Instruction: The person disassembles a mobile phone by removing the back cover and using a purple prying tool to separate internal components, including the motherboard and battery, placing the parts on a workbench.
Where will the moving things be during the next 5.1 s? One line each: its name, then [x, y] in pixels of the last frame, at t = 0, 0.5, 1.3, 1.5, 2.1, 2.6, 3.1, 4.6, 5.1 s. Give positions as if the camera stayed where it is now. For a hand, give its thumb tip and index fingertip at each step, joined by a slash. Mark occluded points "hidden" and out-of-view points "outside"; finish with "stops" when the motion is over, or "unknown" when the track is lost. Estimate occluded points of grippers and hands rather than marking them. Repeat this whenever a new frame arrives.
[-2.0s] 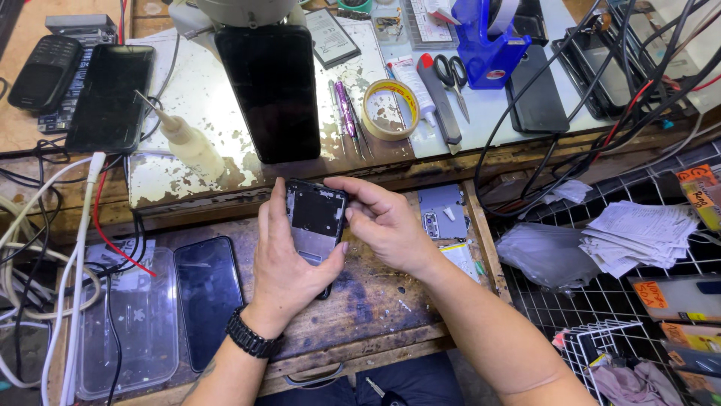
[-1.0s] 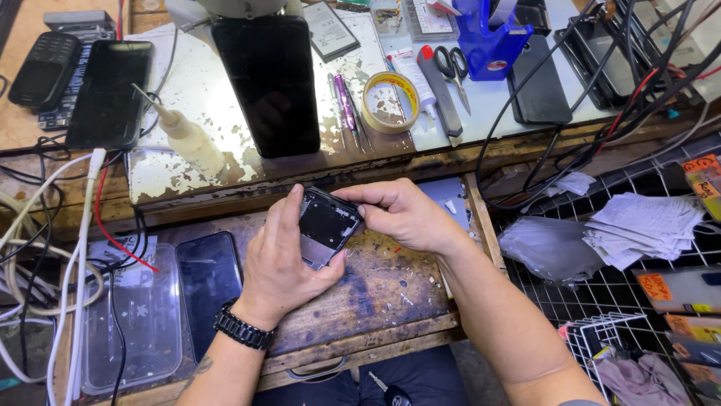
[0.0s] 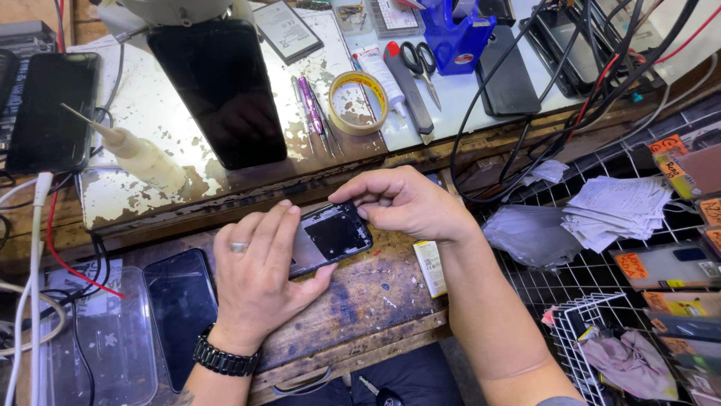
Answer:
phone midframe with motherboard: [313, 241] [302, 216] [300, 209] [309, 213] [306, 244] [309, 253] [314, 257] [300, 257] [298, 254]
phone back cover: hidden hidden hidden hidden hidden hidden hidden [387, 242] [384, 264]
left hand: [330, 265]/[294, 209] [314, 253]/[205, 202] [303, 241]/[205, 184] [310, 244]/[219, 180] [327, 258]/[249, 189] [334, 263]/[260, 195] [340, 270]/[275, 203] [279, 253]/[305, 201] [281, 241]/[309, 202]
right hand: [362, 216]/[339, 199] [388, 187]/[372, 169] [383, 189]/[365, 176] [391, 209]/[374, 193] [379, 293]/[367, 271] [374, 301]/[354, 266] [363, 295]/[339, 251] [413, 253]/[407, 214] [417, 258]/[413, 230]

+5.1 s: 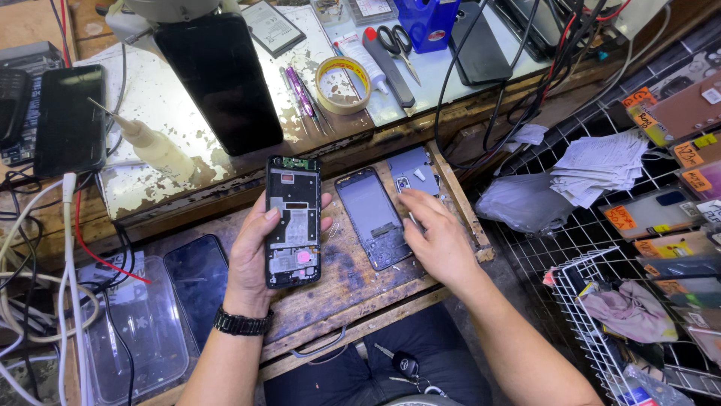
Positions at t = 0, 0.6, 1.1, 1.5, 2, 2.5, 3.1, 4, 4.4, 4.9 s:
phone midframe with motherboard: [293, 221] [294, 206] [320, 213] [316, 210] [323, 227] [308, 221] [299, 220] [309, 209] [304, 220] [306, 226]
left hand: [275, 208]/[299, 174] [261, 212]/[266, 178] [290, 217]/[289, 193] [301, 221]/[305, 213] [291, 217]/[298, 209] [288, 214]/[290, 205] [272, 209]/[271, 198] [331, 242]/[268, 179] [288, 227]/[305, 177] [273, 226]/[324, 187]
right hand: [409, 222]/[402, 196] [339, 220]/[329, 202] [335, 171]/[325, 161] [329, 180]/[318, 168] [325, 170]/[316, 165] [316, 154]/[305, 150] [306, 186]/[299, 184] [314, 166]/[310, 154] [318, 159]/[311, 144] [319, 164]/[311, 162]

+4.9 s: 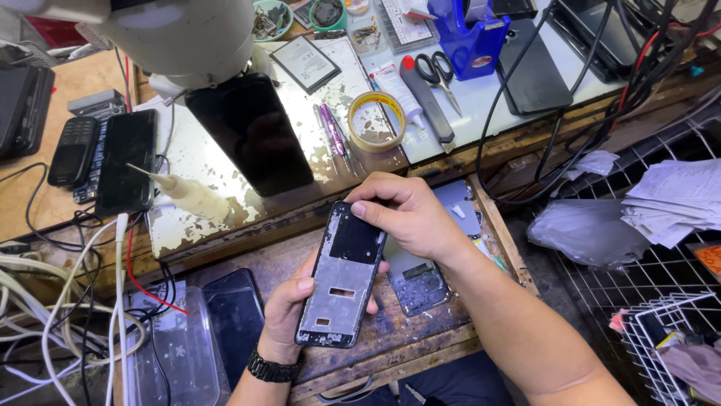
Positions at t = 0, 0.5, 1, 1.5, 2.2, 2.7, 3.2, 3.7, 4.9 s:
phone midframe with motherboard: [341, 274] [340, 282] [329, 268] [323, 262] [317, 271] [324, 272] [330, 282] [328, 285] [321, 289]
purple tweezers: [332, 133] [332, 133] [332, 133] [332, 133] [374, 162] [409, 186] [359, 236] [353, 239] [351, 253]
left hand: [308, 279]/[361, 231] [305, 260]/[359, 241] [295, 262]/[347, 238] [276, 241]/[337, 223] [275, 245]/[330, 231] [286, 247]/[339, 234] [290, 252]/[345, 244] [290, 253]/[342, 246] [285, 257]/[340, 249]
right hand: [357, 209]/[349, 206] [374, 187]/[366, 189] [468, 128]/[468, 119] [366, 160]/[365, 149] [351, 144]/[343, 130] [379, 188]/[391, 168] [336, 238]/[336, 222] [329, 240]/[331, 225] [327, 249]/[329, 235]

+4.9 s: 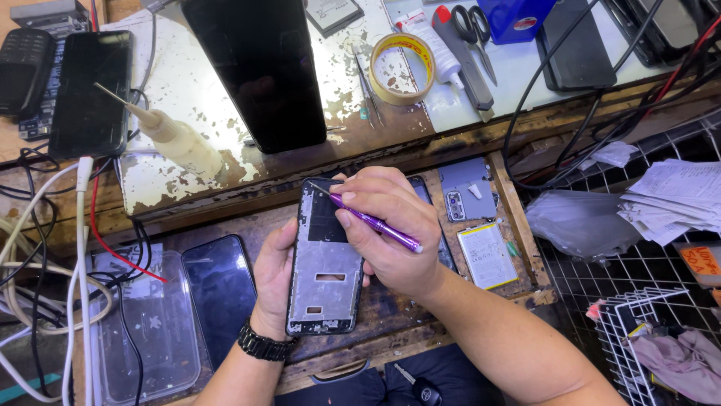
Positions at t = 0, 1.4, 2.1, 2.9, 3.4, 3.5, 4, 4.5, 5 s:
phone midframe with motherboard: [327, 257] [330, 256] [318, 252] [326, 254] [324, 251] [322, 249] [309, 240] [297, 234] [296, 229]
purple tweezers: [370, 220] [366, 223] [349, 243] [362, 224] [356, 227] [355, 233] [332, 263] [320, 282] [321, 276]
left hand: [287, 220]/[349, 214] [294, 221]/[348, 217] [282, 214]/[322, 204] [291, 218]/[340, 207] [291, 217]/[330, 206] [287, 214]/[326, 206] [264, 203]/[304, 190] [252, 194]/[305, 181] [255, 194]/[303, 185]
right hand: [342, 214]/[347, 198] [337, 216]/[340, 201] [321, 242]/[320, 231] [334, 215]/[339, 199] [329, 220]/[331, 206] [325, 225]/[326, 212] [302, 260]/[302, 248] [292, 280]/[291, 271] [292, 275]/[293, 266]

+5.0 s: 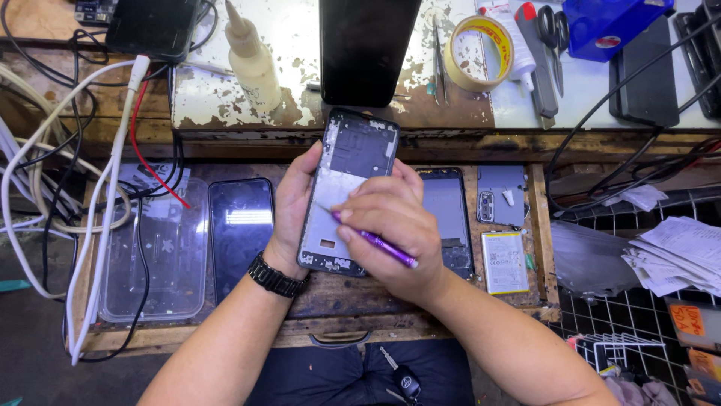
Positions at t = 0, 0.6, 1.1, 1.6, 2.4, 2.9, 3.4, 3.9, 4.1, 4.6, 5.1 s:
phone midframe with motherboard: [347, 192] [342, 195] [343, 195] [339, 193] [334, 185] [342, 187] [380, 200] [392, 222] [405, 241] [401, 260] [399, 269]
purple tweezers: [374, 240] [369, 255] [362, 273] [363, 273] [439, 190] [448, 183] [446, 179] [464, 184] [509, 207] [474, 366] [471, 368]
left hand: [316, 147]/[367, 150] [316, 147]/[371, 150] [312, 149]/[366, 153] [311, 149]/[369, 153] [290, 151]/[353, 139] [301, 158]/[365, 142] [346, 183]/[384, 155] [378, 193]/[374, 150] [396, 212]/[395, 174] [396, 221]/[376, 209] [388, 237]/[370, 221]
right hand: [342, 233]/[346, 224] [333, 250]/[335, 241] [329, 273]/[329, 264] [327, 280]/[324, 268] [420, 186]/[414, 164] [419, 171]/[419, 143] [414, 171]/[422, 139] [436, 166]/[434, 137] [487, 199]/[492, 167] [455, 345]/[465, 330] [453, 345]/[460, 332]

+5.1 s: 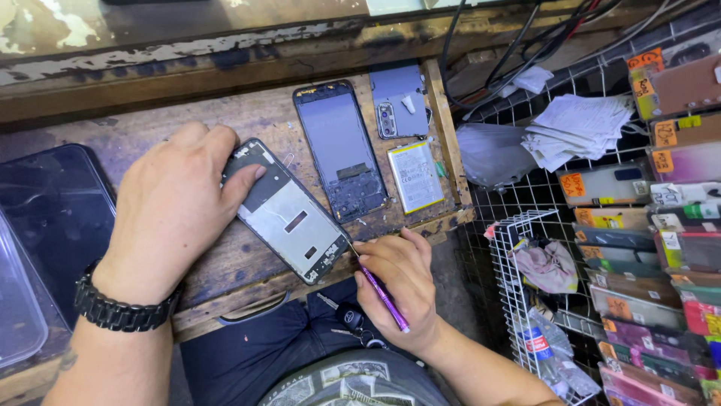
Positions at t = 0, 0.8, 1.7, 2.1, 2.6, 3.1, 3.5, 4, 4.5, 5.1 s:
phone midframe with motherboard: [284, 210] [284, 218] [284, 222] [284, 221] [283, 222] [281, 223] [282, 224] [274, 225] stops
purple tweezers: [381, 292] [385, 297] [381, 304] [384, 305] [380, 299] [376, 293] [372, 287] [362, 286] [358, 277] [324, 228]
left hand: [258, 174]/[229, 159] [258, 181]/[233, 160] [273, 200]/[235, 158] [272, 200]/[235, 158] [272, 203]/[235, 162] stops
right hand: [361, 274]/[364, 260] [358, 279]/[363, 265] [359, 285]/[363, 271] [359, 285]/[364, 271] [355, 278]/[362, 269] [350, 272]/[356, 265] [346, 263]/[351, 258] [333, 256]/[336, 249] [323, 246]/[326, 237] [297, 214]/[297, 205]

